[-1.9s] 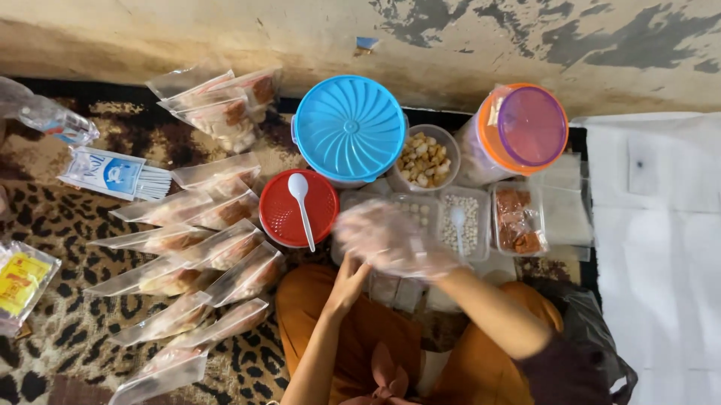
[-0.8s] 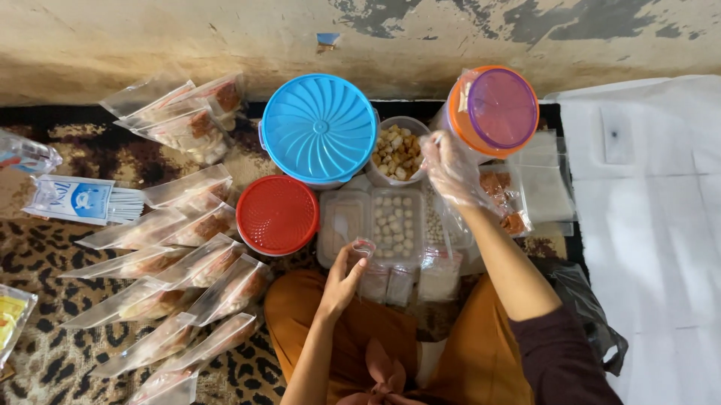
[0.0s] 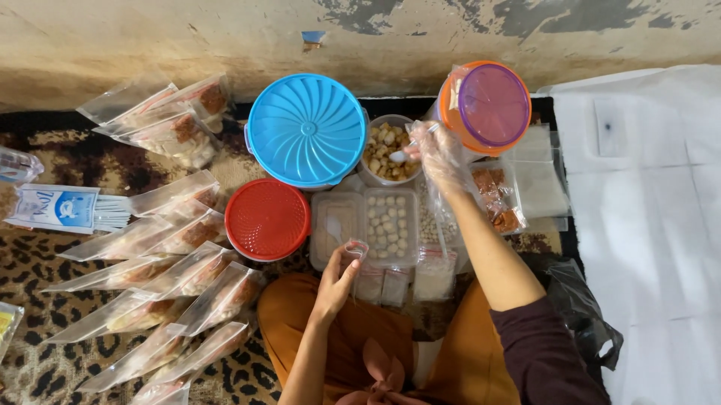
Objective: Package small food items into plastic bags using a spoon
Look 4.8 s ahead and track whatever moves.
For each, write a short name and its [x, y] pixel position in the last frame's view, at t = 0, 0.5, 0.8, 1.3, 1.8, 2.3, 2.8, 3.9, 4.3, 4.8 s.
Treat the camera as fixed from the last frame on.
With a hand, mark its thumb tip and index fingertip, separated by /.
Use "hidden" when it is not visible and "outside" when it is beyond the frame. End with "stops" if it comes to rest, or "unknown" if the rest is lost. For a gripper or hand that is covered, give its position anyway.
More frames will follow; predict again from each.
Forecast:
white plastic spoon: [415, 145] [387, 159] [419, 154] [408, 141] [412, 126] [389, 125] [400, 125] [382, 138] [407, 142] [416, 142]
left hand: [358, 260]/[356, 243] [359, 259]/[356, 243] [357, 257]/[355, 241] [357, 256]/[355, 239] [356, 256]/[354, 240] [348, 253]/[349, 238] stops
right hand: [415, 128]/[412, 135] [390, 157]/[395, 156] [415, 153]/[408, 157] [412, 142]/[408, 147] [400, 122]/[402, 126] [375, 123]/[382, 133] [392, 120]/[387, 123] [386, 144]/[386, 146] [398, 140]/[396, 142] [403, 146]/[405, 142]

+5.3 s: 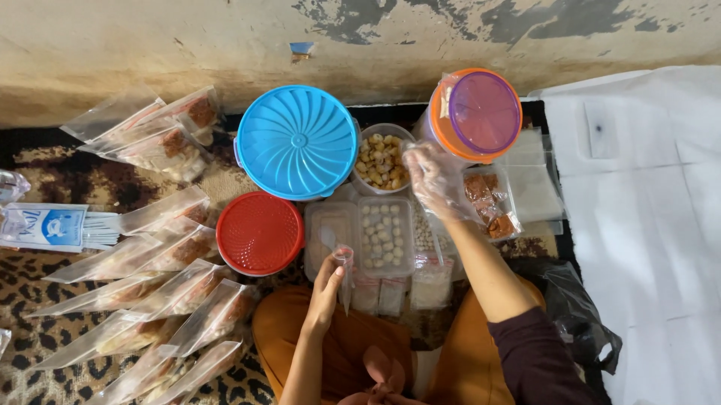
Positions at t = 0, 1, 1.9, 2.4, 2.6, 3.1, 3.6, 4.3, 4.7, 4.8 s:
white plastic spoon: [415, 153] [418, 167] [419, 174] [413, 169] [415, 173] [416, 180] [420, 180] [414, 230] [404, 296] [407, 306]
small clear zip bag: [344, 267] [344, 266] [344, 267] [345, 266] [345, 265] [344, 265] [345, 264] [360, 282] [371, 309] [375, 318]
spoonful of golden snack pieces: hidden hidden hidden hidden [392, 180] [389, 178] [393, 172] [380, 232] [373, 299] [376, 308]
left hand: [340, 266]/[344, 248] [340, 264]/[346, 248] [339, 264]/[345, 248] [339, 264]/[344, 248] [340, 264]/[345, 249] [340, 264]/[345, 248] [340, 265]/[345, 248] [371, 294]/[355, 264] [383, 321]/[364, 287] [391, 331]/[372, 295]
right hand: [408, 153]/[405, 155] [415, 175]/[409, 174] [412, 168]/[416, 167] [404, 167]/[406, 167] [425, 157]/[408, 166] [437, 171]/[419, 171] [444, 177]/[428, 172] [446, 219]/[426, 218] [417, 280]/[399, 289] [421, 294]/[402, 300]

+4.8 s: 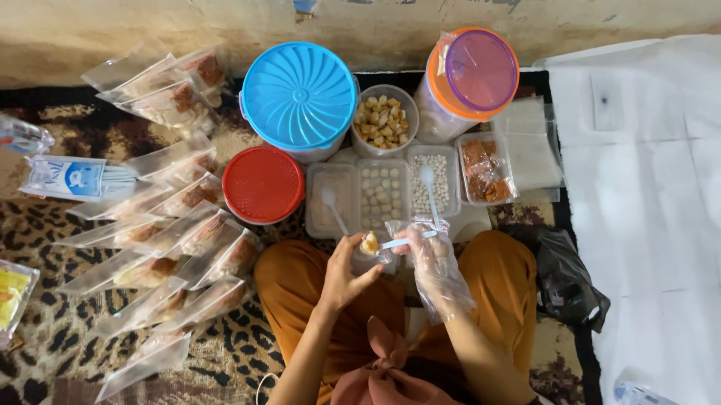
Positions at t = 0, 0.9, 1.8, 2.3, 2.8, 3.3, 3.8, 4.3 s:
white plastic spoon: [399, 242] [447, 327] hidden hidden [447, 327] [451, 318] [459, 314] [465, 322]
small clear zip bag: [370, 256] [414, 313] [423, 309] [425, 303] [420, 297] [415, 291] [423, 294] [428, 298]
spoonful of golden snack pieces: [370, 243] [418, 313] [425, 311] [421, 304] [417, 297] [416, 290] [426, 287] [432, 293]
left hand: [383, 268]/[367, 236] [391, 296]/[398, 293] [405, 296]/[410, 293] [409, 287]/[413, 277] [389, 277]/[405, 278] [383, 274]/[401, 266] [420, 296]/[408, 262] [433, 301]/[415, 267]
right hand: [412, 229]/[395, 238] [439, 325]/[440, 328] [434, 317]/[438, 315] [435, 308]/[426, 305] [438, 320]/[425, 317] [462, 308]/[447, 315] [469, 297]/[455, 313] [474, 308]/[462, 321]

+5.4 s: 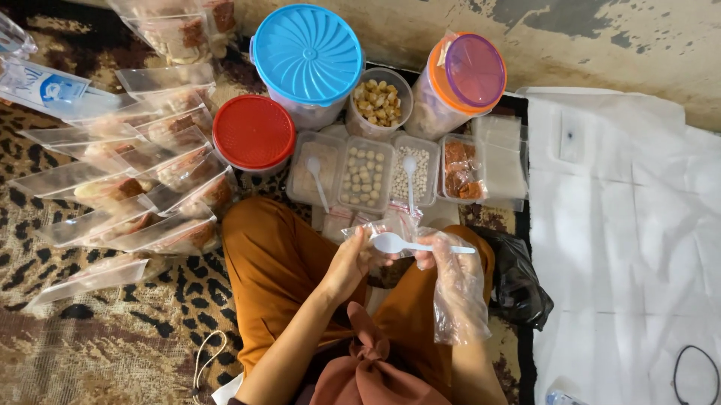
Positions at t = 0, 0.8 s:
white plastic spoon: [418, 246] [442, 137]
small clear zip bag: [379, 240] [320, 171]
left hand: [360, 228]/[377, 240] [294, 166]/[320, 168]
right hand: [436, 238]/[418, 244] [458, 137]/[448, 134]

